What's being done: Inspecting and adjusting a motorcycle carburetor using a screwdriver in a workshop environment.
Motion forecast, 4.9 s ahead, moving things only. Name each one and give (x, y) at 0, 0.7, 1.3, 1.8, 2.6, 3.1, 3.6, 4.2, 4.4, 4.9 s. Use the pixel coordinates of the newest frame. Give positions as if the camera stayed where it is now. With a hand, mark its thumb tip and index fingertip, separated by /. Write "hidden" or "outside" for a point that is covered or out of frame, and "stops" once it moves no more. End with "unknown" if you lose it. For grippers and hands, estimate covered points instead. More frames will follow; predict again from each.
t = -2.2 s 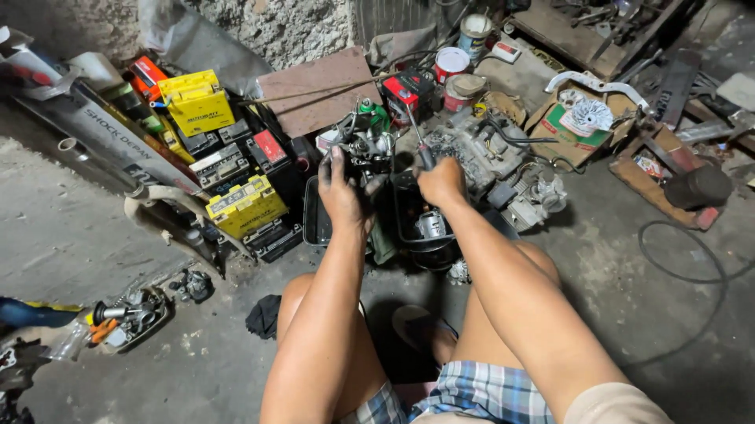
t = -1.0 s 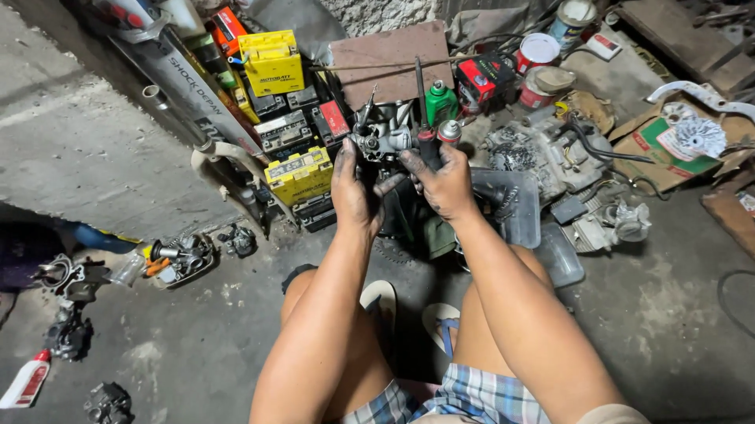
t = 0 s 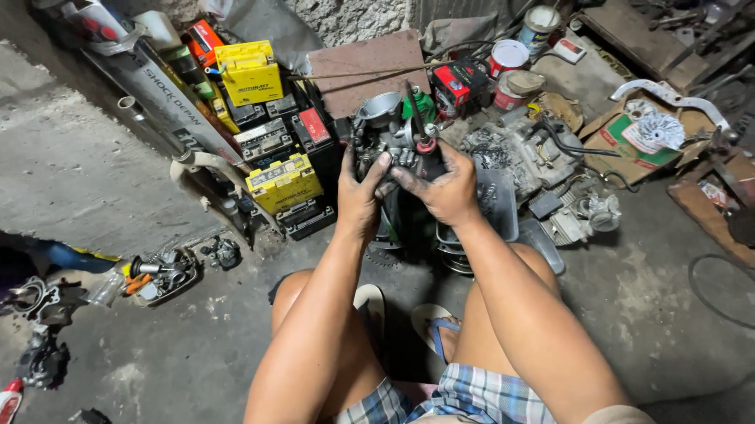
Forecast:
metal carburetor: (382, 134) (365, 123) (340, 139) (323, 151) (341, 140) (363, 134) (345, 128) (341, 133) (336, 133) (361, 136)
red and black screwdriver: (423, 140) (421, 150) (402, 158) (391, 169) (416, 166) (425, 154) (418, 150) (416, 154) (438, 139) (472, 135)
left hand: (389, 155)/(359, 135) (337, 132)/(362, 124) (305, 138)/(342, 132) (279, 157)/(335, 150) (306, 140)/(346, 135) (365, 135)/(343, 128) (381, 147)/(314, 121) (376, 150)/(305, 124) (372, 147)/(304, 127) (394, 152)/(337, 127)
right hand: (389, 165)/(409, 154) (419, 161)/(420, 135) (413, 168)/(405, 157) (403, 179)/(401, 167) (425, 176)/(426, 162) (433, 164)/(435, 155) (426, 158)/(424, 150) (429, 160)/(428, 149) (437, 153)/(435, 140) (470, 149)/(483, 128)

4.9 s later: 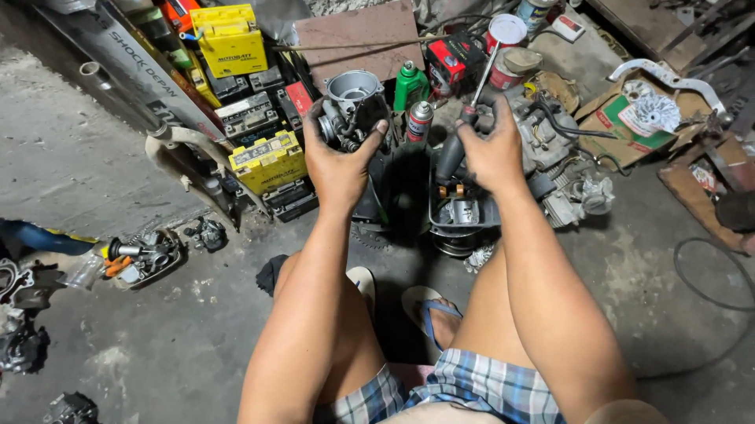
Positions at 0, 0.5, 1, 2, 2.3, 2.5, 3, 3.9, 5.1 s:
metal carburetor: (350, 110) (353, 111) (342, 110) (359, 111) (371, 119) (374, 122) (354, 116) (373, 143) (334, 142)
red and black screwdriver: (470, 111) (451, 163) (443, 183) hidden hidden hidden hidden hidden (431, 171)
left hand: (386, 127)/(324, 99) (387, 126)/(330, 103) (374, 125)/(317, 105) (385, 133)/(326, 93) (395, 150)/(339, 96) (399, 155)/(344, 102) (369, 140)/(327, 103) (372, 164)/(345, 103) (334, 148)/(310, 158)
right hand: (467, 125)/(481, 103) (446, 173)/(460, 154) (434, 181)/(452, 170) (411, 177)/(407, 152) (410, 168)/(405, 159) (412, 169)/(408, 170) (404, 144)/(405, 133) (374, 167)/(388, 110) (383, 198)/(392, 188)

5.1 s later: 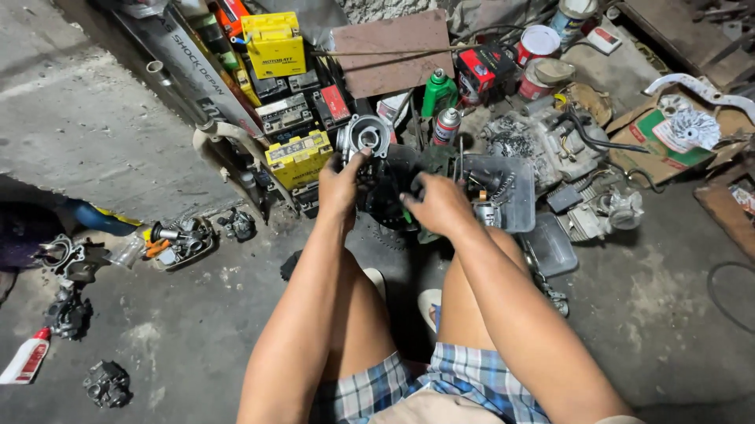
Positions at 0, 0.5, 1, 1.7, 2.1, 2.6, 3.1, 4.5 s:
metal carburetor: (365, 144) (354, 163) (366, 156) (361, 164) (349, 158) (346, 160) (358, 163) (356, 164)
green-handled cleaning brush: (403, 210) hidden hidden (393, 193) (387, 164) (343, 172) (376, 185) (383, 171)
left hand: (365, 149)/(341, 158) (353, 169)/(335, 176) (370, 165)/(349, 168) (364, 173)/(345, 171) (352, 169)/(332, 169) (354, 168)/(334, 170) (359, 174)/(339, 174) (361, 174)/(336, 174)
right hand: (407, 199)/(416, 191) (391, 218)/(408, 191) (407, 206)/(421, 200) (416, 193)/(425, 187) (419, 179)/(431, 183) (404, 181)/(401, 171) (412, 188)/(408, 179) (403, 184)/(399, 176)

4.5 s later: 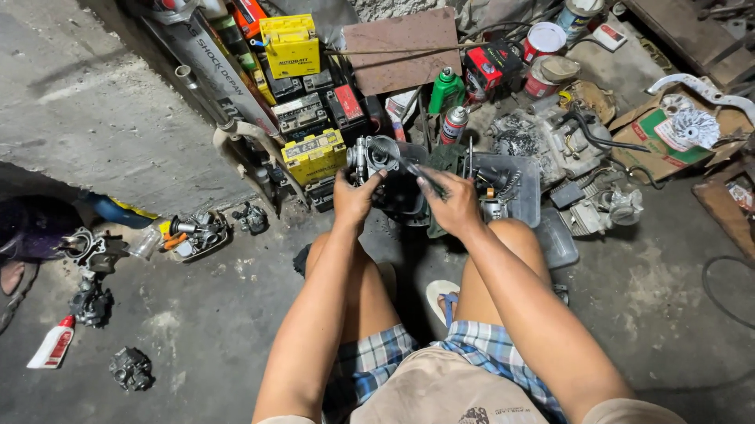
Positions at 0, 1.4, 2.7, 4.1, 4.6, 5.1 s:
metal carburetor: (374, 160) (374, 160) (373, 161) (352, 156) (359, 157) (351, 155)
left hand: (379, 170)/(354, 169) (376, 169)/(353, 168) (371, 173)/(348, 173) (355, 170)/(331, 174) stops

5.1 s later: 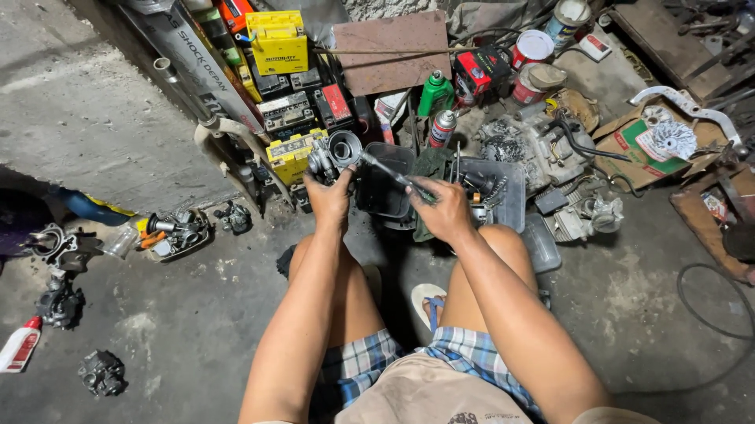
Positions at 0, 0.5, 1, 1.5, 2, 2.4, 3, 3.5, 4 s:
metal carburetor: (336, 155) (337, 152) (350, 154) (366, 160) stops
green-handled cleaning brush: (400, 179) (398, 179) (395, 183) (408, 173) (409, 166) (409, 168) (407, 177) (403, 163) (412, 159)
left hand: (343, 171)/(317, 173) (351, 172)/(318, 169) (357, 180)/(327, 169) (370, 180)/(344, 165) (370, 179)/(345, 163) (373, 177)/(346, 163) (369, 178)/(344, 165) (362, 176)/(343, 165) (359, 175)/(342, 167)
right hand: (409, 191)/(408, 182) (409, 193)/(407, 184) (409, 196)/(406, 186) (414, 185)/(412, 177) (419, 181)/(418, 173) (417, 182)/(416, 175) (409, 185)/(407, 178) (412, 180)/(411, 174) (420, 175)/(419, 167)

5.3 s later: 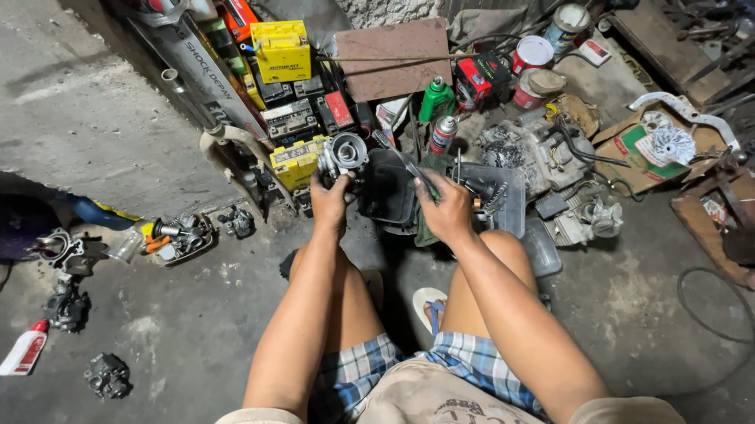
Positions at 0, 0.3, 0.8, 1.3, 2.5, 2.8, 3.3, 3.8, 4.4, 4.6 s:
metal carburetor: (343, 158) (354, 161) (341, 158) (352, 163) (368, 167) (367, 166) (367, 164) (371, 166) (369, 161) (368, 161)
green-handled cleaning brush: (410, 166) (407, 170) (405, 179) (398, 188) (411, 171) (411, 173) (414, 169) (412, 180) (407, 162) (400, 165)
left hand: (353, 172)/(326, 169) (353, 180)/(331, 169) (346, 176)/(321, 169) (354, 186)/(328, 174) (367, 184)/(346, 171) (366, 184)/(345, 171) (370, 182)/(348, 171) (374, 183)/(353, 171) (371, 177)/(354, 166) (372, 176)/(356, 165)
right hand: (420, 183)/(419, 174) (416, 185)/(415, 176) (417, 193)/(417, 186) (410, 201)/(411, 192) (422, 187)/(421, 179) (419, 190)/(419, 181) (423, 184)/(421, 177) (416, 192)/(415, 183) (417, 178)/(417, 169) (411, 178)/(411, 170)

